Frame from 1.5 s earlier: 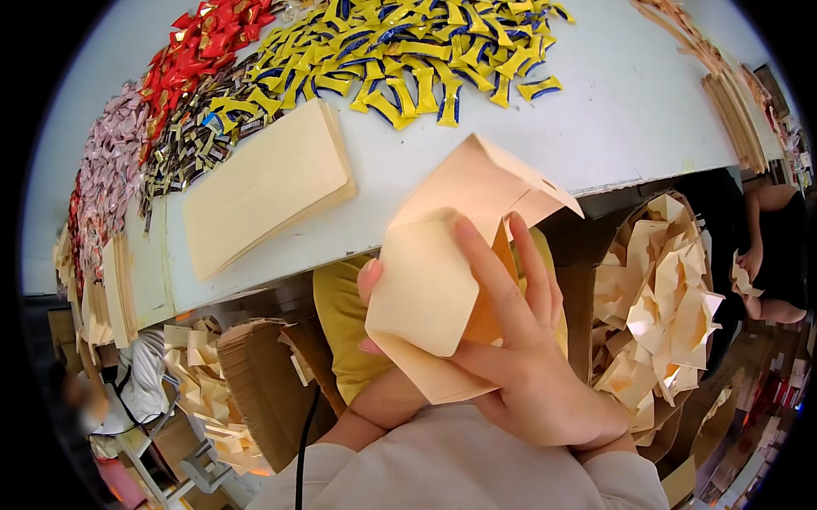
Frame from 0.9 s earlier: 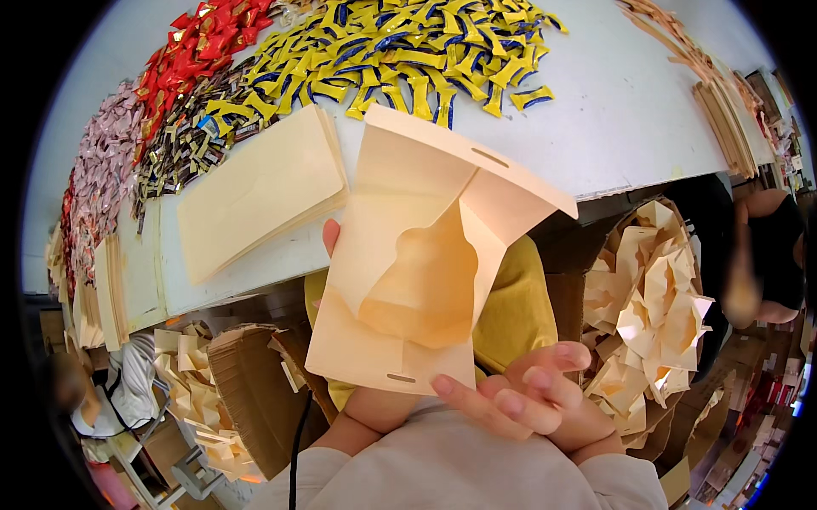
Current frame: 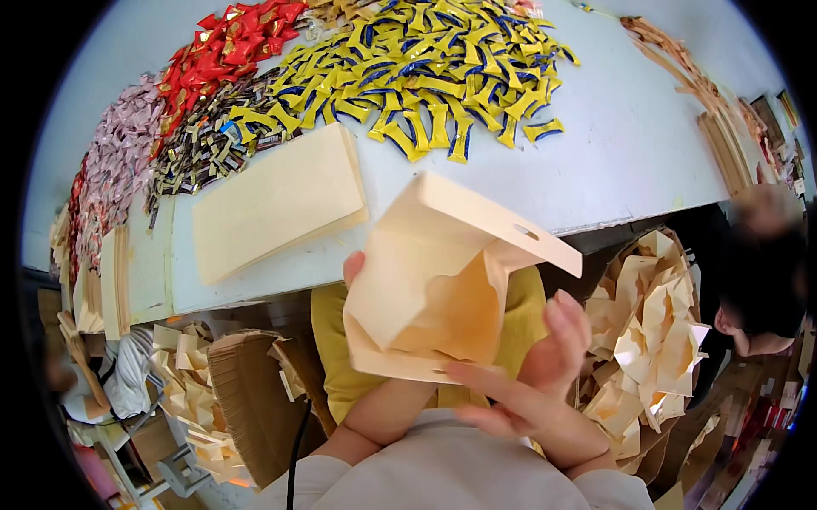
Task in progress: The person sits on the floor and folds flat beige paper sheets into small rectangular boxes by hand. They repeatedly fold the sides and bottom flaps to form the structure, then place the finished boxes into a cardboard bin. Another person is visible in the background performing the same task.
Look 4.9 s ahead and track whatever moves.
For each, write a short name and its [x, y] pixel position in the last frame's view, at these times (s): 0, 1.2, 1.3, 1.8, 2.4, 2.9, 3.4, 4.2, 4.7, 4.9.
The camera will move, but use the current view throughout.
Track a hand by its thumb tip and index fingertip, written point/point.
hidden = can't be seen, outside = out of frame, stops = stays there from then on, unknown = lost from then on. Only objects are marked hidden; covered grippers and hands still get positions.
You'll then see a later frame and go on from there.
beige folded paper box: [440, 280] [477, 276] [480, 276] [505, 276] [504, 265] [494, 281] [498, 273] [434, 295] [478, 336] [482, 344]
left hand: [347, 287]/[421, 233] [390, 345]/[424, 281] [397, 345]/[428, 280] [444, 319]/[444, 245] [429, 279]/[438, 230] [450, 228]/[473, 196] [380, 200]/[478, 184] [394, 220]/[465, 194] [440, 242]/[518, 249] [440, 252]/[514, 255]
right hand: [460, 380]/[455, 366] [480, 357]/[490, 315] [482, 351]/[492, 308] [506, 315]/[513, 291] [513, 281]/[513, 260] [555, 235]/[529, 187] [524, 192]/[532, 186] [507, 286]/[513, 248] [513, 323]/[508, 301] [509, 313]/[519, 289]

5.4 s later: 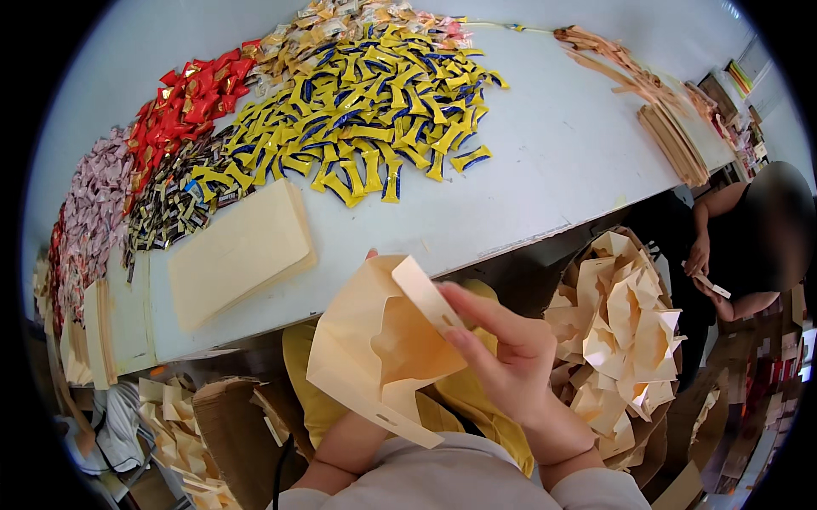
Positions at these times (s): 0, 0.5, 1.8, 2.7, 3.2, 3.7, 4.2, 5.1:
beige folded paper box: [387, 347] [387, 351] [405, 365] [379, 327] [379, 327] [383, 328] [365, 320] [363, 341]
left hand: [349, 291]/[411, 267] [343, 305]/[384, 267] [350, 296]/[382, 271] [368, 262]/[404, 228] [338, 279]/[365, 234] [329, 292]/[357, 248] [318, 297]/[349, 255] [322, 301]/[356, 255]
right hand: [459, 327]/[452, 287] [442, 342]/[433, 308] [422, 345]/[395, 299] [421, 370]/[415, 343] [385, 404]/[377, 354] [378, 401]/[371, 354] [380, 416]/[412, 367] [389, 369]/[420, 327]

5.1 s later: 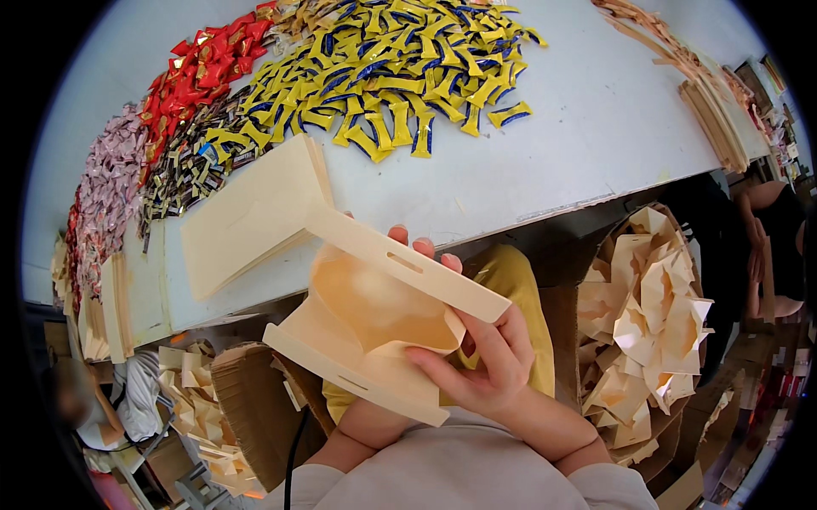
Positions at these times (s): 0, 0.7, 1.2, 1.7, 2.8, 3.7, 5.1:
beige folded paper box: [383, 312] [387, 328] [442, 310] [419, 272] [413, 266] [460, 212] [488, 207]
left hand: [338, 267]/[378, 213] [316, 262]/[398, 245] [382, 290]/[418, 226] [406, 315]/[393, 250] [405, 257]/[385, 211] [432, 227]/[421, 183] [428, 235]/[453, 203]
right hand: [411, 343]/[449, 297] [458, 408]/[455, 357] [440, 375]/[465, 282] [463, 315]/[476, 289] [459, 292]/[449, 250] [486, 195]/[463, 183] [506, 260]/[562, 203]

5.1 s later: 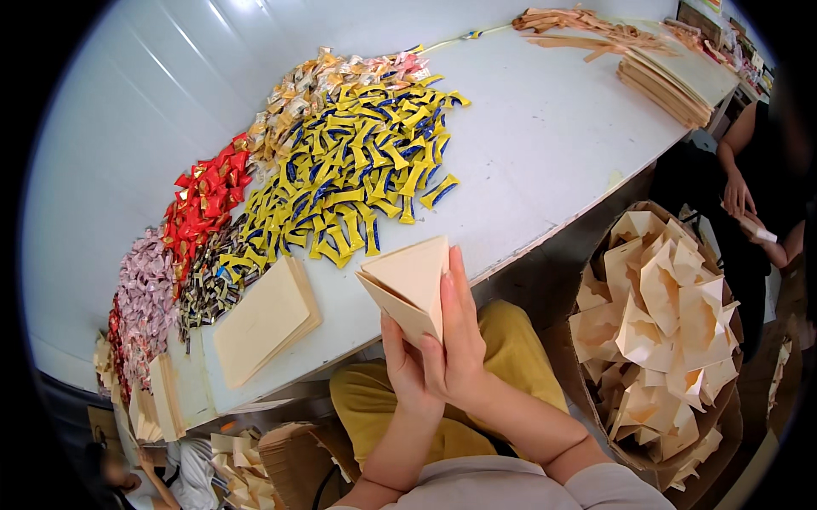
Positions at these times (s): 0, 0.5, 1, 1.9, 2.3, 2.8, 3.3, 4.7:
beige folded paper box: [408, 288] [401, 276] [422, 283] [418, 291] [421, 292] [397, 344] [342, 419] hidden
beige die-cut paper sheet: [260, 320] [260, 320] [260, 320] [260, 320] [260, 320] [260, 320] [260, 320] [411, 367]
left hand: [380, 318]/[397, 288] [383, 312]/[407, 286] [394, 289]/[398, 280] [363, 275]/[388, 281] [368, 272]/[387, 282] [332, 331]/[364, 340] [330, 424]/[326, 409] [364, 386]/[378, 373]
right hand: [419, 329]/[442, 274] [426, 322]/[440, 271] [444, 293]/[429, 247] [442, 253]/[433, 261] [462, 247]/[451, 266] [429, 337]/[423, 328] [345, 395]/[339, 395] [430, 393]/[429, 349]

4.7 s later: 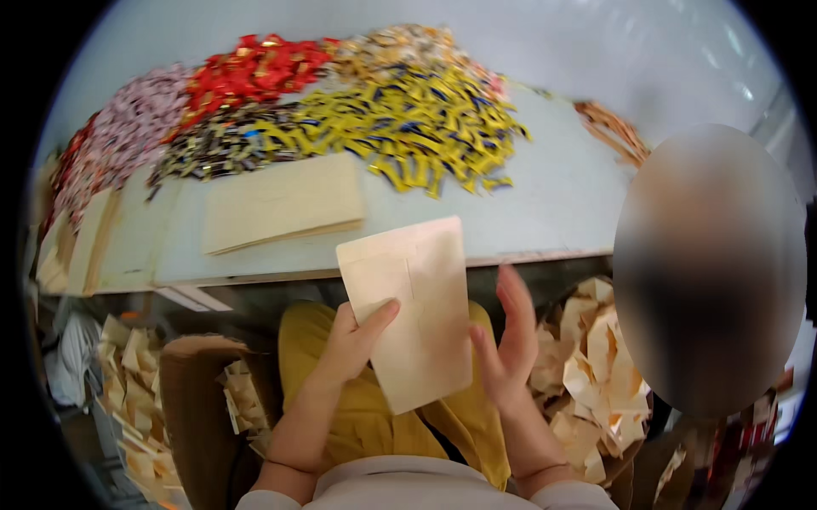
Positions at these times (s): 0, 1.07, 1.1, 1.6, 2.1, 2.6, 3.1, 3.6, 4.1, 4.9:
beige die-cut paper sheet: [411, 312] [466, 370] [466, 369] [453, 359] [448, 348] [454, 348] [448, 324] [468, 368] [436, 309] [476, 361]
left hand: [391, 301]/[404, 297] [485, 328]/[485, 316] [492, 329]/[488, 315] [478, 324]/[473, 318] [476, 334]/[476, 327] [476, 333]/[475, 326] [483, 357]/[501, 353] [464, 312]/[465, 315] [345, 273]/[368, 263] [472, 301]/[472, 281]
right hand: [470, 323]/[507, 274] [514, 335]/[512, 317] [513, 333]/[512, 314] [500, 328]/[501, 316] [499, 340]/[492, 323] [497, 332]/[495, 321] [522, 332]/[528, 311] [521, 319]/[504, 306] [598, 319]/[519, 290] [524, 310]/[518, 290]

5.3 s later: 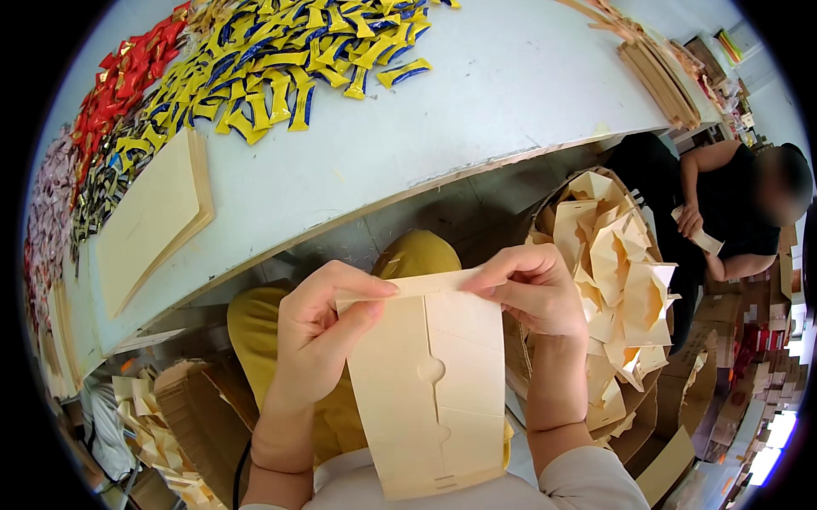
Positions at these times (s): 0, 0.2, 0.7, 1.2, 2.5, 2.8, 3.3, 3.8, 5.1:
beige die-cut paper sheet: [430, 376] [422, 355] [399, 349] [390, 353] [398, 347] [406, 353] [376, 244] [390, 298] [349, 232]
left hand: [371, 307]/[383, 293] [372, 312]/[384, 299] [396, 295]/[387, 293] [402, 310]/[394, 303] [376, 292]/[366, 292] [345, 277]/[360, 278] [258, 297]/[269, 261] [374, 314]/[337, 242] [365, 280]/[367, 259]
right hand: [477, 292]/[465, 275] [466, 298]/[465, 287] [442, 290]/[445, 276] [437, 303]/[434, 291] [458, 259]/[445, 243] [445, 267]/[430, 266] [490, 259]/[486, 208] [448, 273]/[438, 229] [406, 277]/[415, 208]

